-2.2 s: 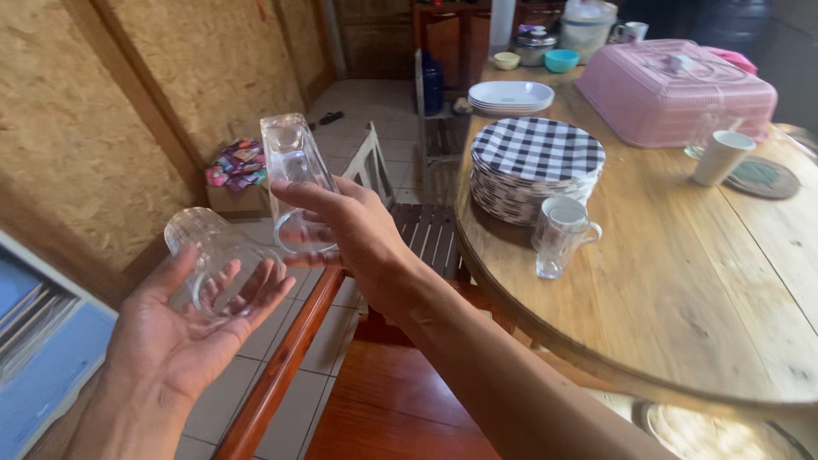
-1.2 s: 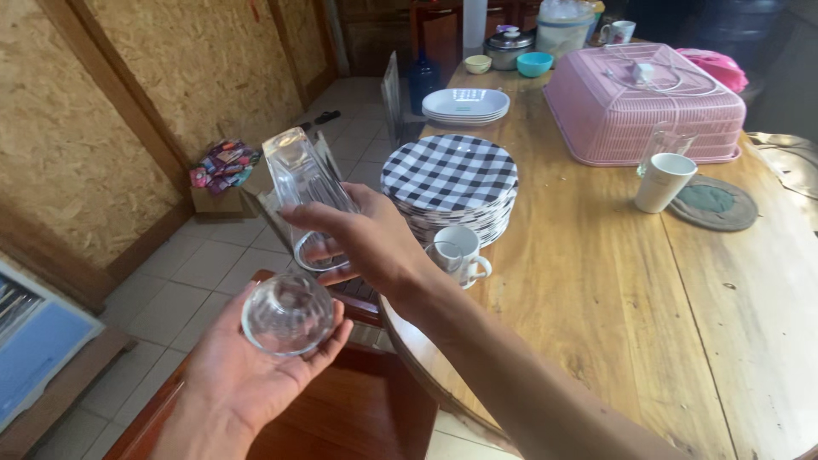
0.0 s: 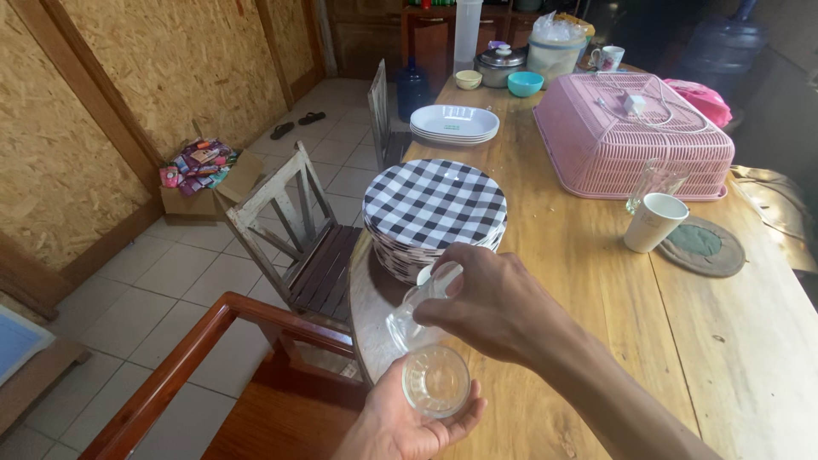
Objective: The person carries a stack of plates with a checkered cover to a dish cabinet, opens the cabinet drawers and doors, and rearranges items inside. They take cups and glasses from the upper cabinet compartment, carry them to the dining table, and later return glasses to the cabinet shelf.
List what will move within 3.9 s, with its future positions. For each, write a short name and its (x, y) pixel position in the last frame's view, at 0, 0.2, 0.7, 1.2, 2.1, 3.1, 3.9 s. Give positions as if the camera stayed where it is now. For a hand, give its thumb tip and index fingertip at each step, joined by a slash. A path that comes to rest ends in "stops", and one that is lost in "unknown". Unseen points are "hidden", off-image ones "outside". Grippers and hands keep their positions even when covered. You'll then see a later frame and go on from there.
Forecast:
clear square-based drinking glass: (422, 308) (448, 301) (478, 287) (486, 297) (483, 323) hidden (508, 327)
clear round fluted drinking glass: (436, 381) (441, 376) (442, 364) (446, 360) (451, 350) (455, 350) (467, 349)
left hand: (417, 354)/(459, 370) (426, 347)/(458, 363) (420, 340)/(451, 365) (418, 337)/(456, 373) (437, 334)/(464, 335) (418, 348)/(477, 367) (386, 450)/(397, 433)
right hand: (418, 315)/(445, 273) (439, 310)/(461, 262) (471, 295)/(496, 255) (484, 306)/(498, 266) (478, 333)/(486, 290) (478, 340)/(471, 320) (460, 447)/(446, 431)

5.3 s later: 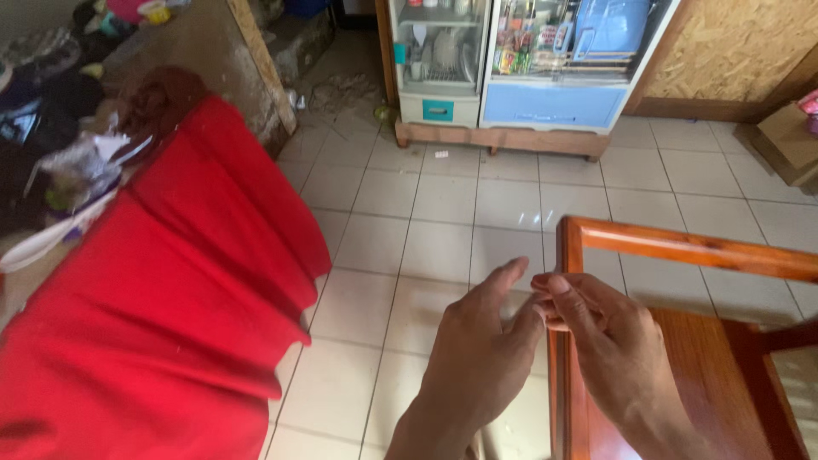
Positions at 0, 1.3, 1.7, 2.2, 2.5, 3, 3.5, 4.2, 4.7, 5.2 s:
left hand: (529, 314)/(515, 268) (503, 34)/(504, 32) outside outside outside outside outside outside stops
right hand: (549, 279)/(540, 292) (529, 29)/(527, 44) outside/(545, 5) outside outside outside outside outside outside outside

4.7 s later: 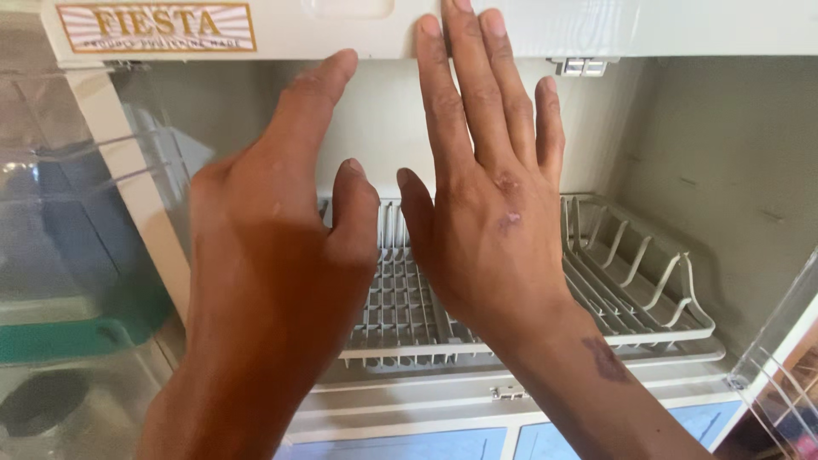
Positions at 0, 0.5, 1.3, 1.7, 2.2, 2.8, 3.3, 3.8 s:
left hand: (349, 172)/(343, 65) (338, 170)/(336, 78) (341, 6)/(345, 7) outside outside/(276, 3) outside outside outside
right hand: (414, 176)/(434, 31) (421, 179)/(431, 42) (420, 39)/outside outside/(417, 25) outside/(433, 46) outside/(439, 41) outside/(442, 29) outside/(437, 19)

